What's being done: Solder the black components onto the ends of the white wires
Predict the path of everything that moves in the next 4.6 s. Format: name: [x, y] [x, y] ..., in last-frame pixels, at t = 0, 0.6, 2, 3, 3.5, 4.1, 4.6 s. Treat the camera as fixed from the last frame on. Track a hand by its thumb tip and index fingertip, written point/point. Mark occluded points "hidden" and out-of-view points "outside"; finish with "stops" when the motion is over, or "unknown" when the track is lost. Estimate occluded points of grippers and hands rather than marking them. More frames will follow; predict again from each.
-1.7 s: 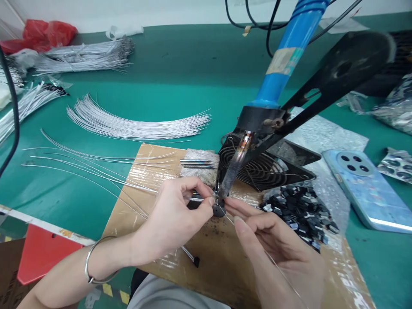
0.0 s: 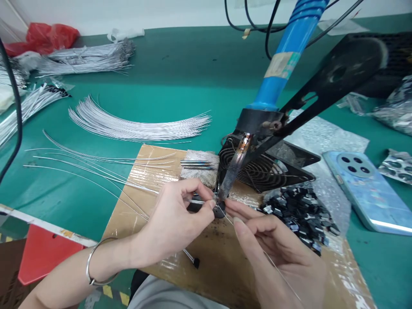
right hand: [235, 218]/[243, 241] [233, 218]/[241, 241] [232, 218]/[238, 239] [234, 219]/[237, 238] [231, 219]/[235, 236] [230, 218]/[234, 234] [231, 221]/[233, 232]

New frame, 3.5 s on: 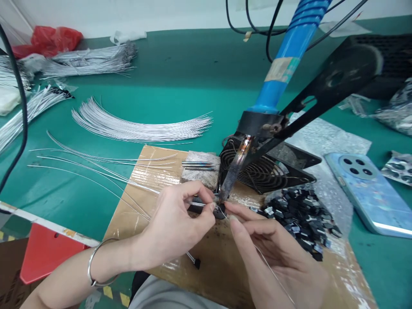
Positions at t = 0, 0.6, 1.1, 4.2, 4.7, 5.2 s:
white wire pair with black component: [129, 183] [128, 183] [128, 183] [115, 193] stops
white wire pair: hidden hidden hidden [101, 170] [103, 177] [113, 186]
left hand: [213, 207]/[213, 214] [212, 208]/[213, 213] [211, 208]/[213, 214] [151, 170]/[154, 172] [145, 180]/[148, 182] [167, 215]/[166, 219]

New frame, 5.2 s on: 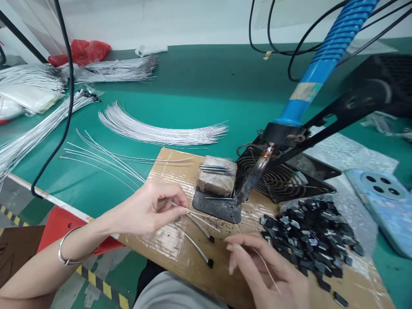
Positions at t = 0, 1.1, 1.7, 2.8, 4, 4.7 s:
silver solder wire: hidden hidden hidden [254, 268] [329, 296] hidden
left hand: [188, 210]/[185, 214] [193, 215]/[188, 217] [193, 220]/[194, 228] [200, 231]/[192, 238] [219, 224]/[214, 231] [221, 220]/[216, 226]

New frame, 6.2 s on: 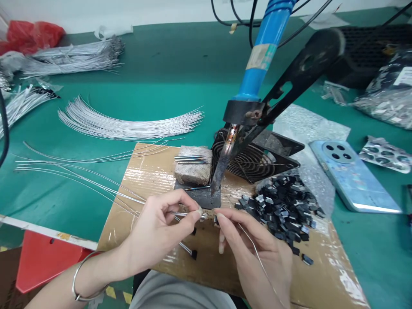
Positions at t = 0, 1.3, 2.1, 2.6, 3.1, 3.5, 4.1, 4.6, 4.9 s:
white wire pair: [111, 189] [113, 182] [114, 183] [114, 185] [114, 185] [118, 182] stops
silver solder wire: [256, 250] [252, 254] [240, 227] [241, 252] [246, 243] [248, 237] [251, 234] stops
small black component: [216, 220] [208, 218] [210, 217] [208, 210] [209, 205] [211, 198] [214, 194] stops
left hand: [200, 212]/[198, 219] [207, 215]/[200, 222] [204, 213]/[200, 220] [202, 207]/[199, 214] [203, 204]/[200, 210] [204, 195]/[203, 201] [206, 192]/[206, 197] stops
right hand: [220, 214]/[216, 215] [215, 217]/[210, 214] [245, 223]/[228, 201] [234, 233]/[238, 257] [229, 217]/[232, 234] [229, 207]/[233, 227] [233, 205]/[237, 224] stops

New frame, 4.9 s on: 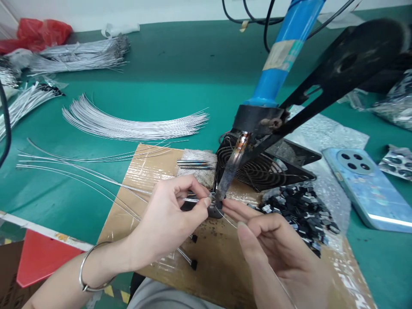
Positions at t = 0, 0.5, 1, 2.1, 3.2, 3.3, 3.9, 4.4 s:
right hand: [240, 218]/[245, 242] [238, 220]/[243, 240] [237, 218]/[243, 240] [236, 220]/[240, 240] [234, 220]/[239, 240] [234, 220]/[238, 239] [232, 220]/[239, 239] [230, 221]/[236, 238]

